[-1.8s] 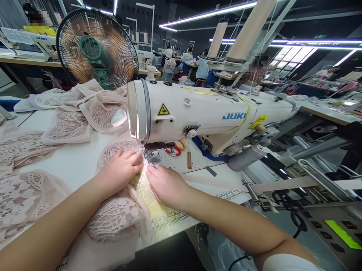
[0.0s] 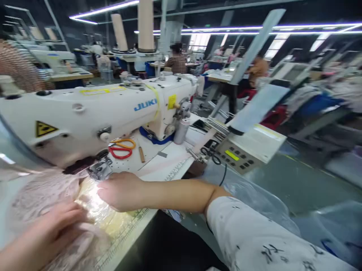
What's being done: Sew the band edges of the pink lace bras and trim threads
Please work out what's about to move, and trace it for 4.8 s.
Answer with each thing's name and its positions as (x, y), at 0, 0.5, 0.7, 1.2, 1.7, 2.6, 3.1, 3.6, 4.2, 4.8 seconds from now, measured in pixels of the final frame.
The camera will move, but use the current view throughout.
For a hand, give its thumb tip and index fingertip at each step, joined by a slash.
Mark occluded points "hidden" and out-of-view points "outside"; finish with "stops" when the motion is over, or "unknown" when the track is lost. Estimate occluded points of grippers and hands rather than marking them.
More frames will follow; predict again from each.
pink lace bra: (57, 215) (70, 225) (76, 229) (82, 231) (91, 227) (88, 223) (81, 215) (76, 200) (69, 194) (63, 187)
right hand: (110, 198)/(111, 200) (83, 249)/(89, 239) (105, 217)/(107, 220) (112, 210)/(103, 205) (114, 200)/(108, 203) (108, 197)/(106, 196) (118, 203)/(117, 203) (116, 198)/(103, 191) (119, 199)/(99, 185) (124, 198)/(106, 191)

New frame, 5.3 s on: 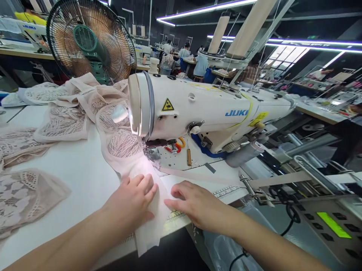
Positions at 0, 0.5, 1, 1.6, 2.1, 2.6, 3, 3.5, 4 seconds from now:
pink lace bra: (124, 149) (123, 145) (120, 141) (116, 131) (112, 127) (112, 127) (110, 125) (108, 120) hidden
left hand: (151, 216)/(156, 189) (143, 204)/(152, 183) (140, 186)/(146, 173) (133, 169)/(143, 170) (135, 170)/(142, 173) (138, 172)/(142, 168) (136, 167)/(138, 160) (127, 158)/(120, 155) unknown
right hand: (185, 207)/(167, 206) (177, 199)/(163, 199) (168, 189)/(159, 186) (160, 180)/(151, 172) (158, 179)/(149, 165) (157, 180)/(149, 163) (157, 180)/(151, 165) (159, 184)/(149, 167) (158, 182)/(149, 172)

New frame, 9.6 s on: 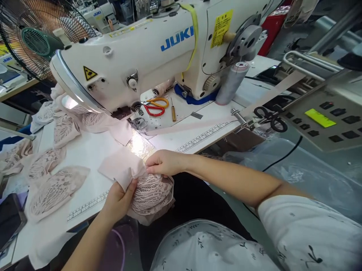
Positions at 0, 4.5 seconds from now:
pink lace bra: (144, 188) (129, 173)
left hand: (138, 178)/(141, 176) (133, 148)/(135, 154)
right hand: (147, 173)/(159, 170) (128, 194)/(124, 195)

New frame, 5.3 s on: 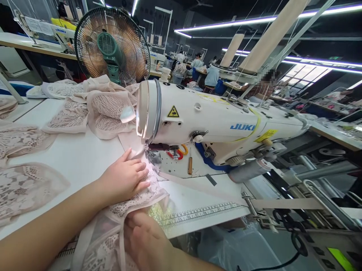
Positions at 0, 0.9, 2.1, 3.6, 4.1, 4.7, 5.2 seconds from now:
pink lace bra: (122, 215) (119, 208) (119, 210) (117, 181) (122, 186) (129, 187) (130, 185)
left hand: (148, 181)/(147, 176) (141, 174)/(134, 170) (142, 188)/(140, 194) (130, 154)/(142, 153) (145, 170)/(139, 175) (128, 168)/(138, 164) (133, 164)/(133, 164)
right hand: (133, 236)/(113, 219) (126, 214)/(114, 201) (154, 213)/(148, 197) (153, 184)/(147, 181) (151, 179)/(147, 170) (151, 190)/(152, 196) (154, 190)/(151, 193)

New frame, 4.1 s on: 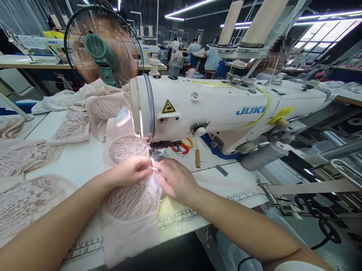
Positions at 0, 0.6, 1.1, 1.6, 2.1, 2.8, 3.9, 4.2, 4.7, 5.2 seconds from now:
pink lace bra: (130, 188) (137, 188) (138, 186) (137, 184) (139, 189) (140, 187) (139, 182) (141, 177) (141, 169) (141, 161)
left hand: (151, 170)/(145, 175) (134, 170)/(144, 164) (138, 165)/(138, 165) (142, 158)/(134, 157) (137, 168)/(144, 167) (138, 165)/(147, 160) (137, 157)/(141, 157) (142, 176)/(135, 161) (139, 184)/(133, 160) (135, 166)/(131, 146)
right hand: (158, 178)/(153, 169) (159, 189)/(161, 195) (162, 189)/(160, 192) (162, 189)/(158, 191) (165, 188)/(164, 191) (165, 183)/(162, 184) (166, 183)/(169, 189) (173, 183)/(174, 189) (174, 186)/(167, 185) (172, 182)/(157, 168)

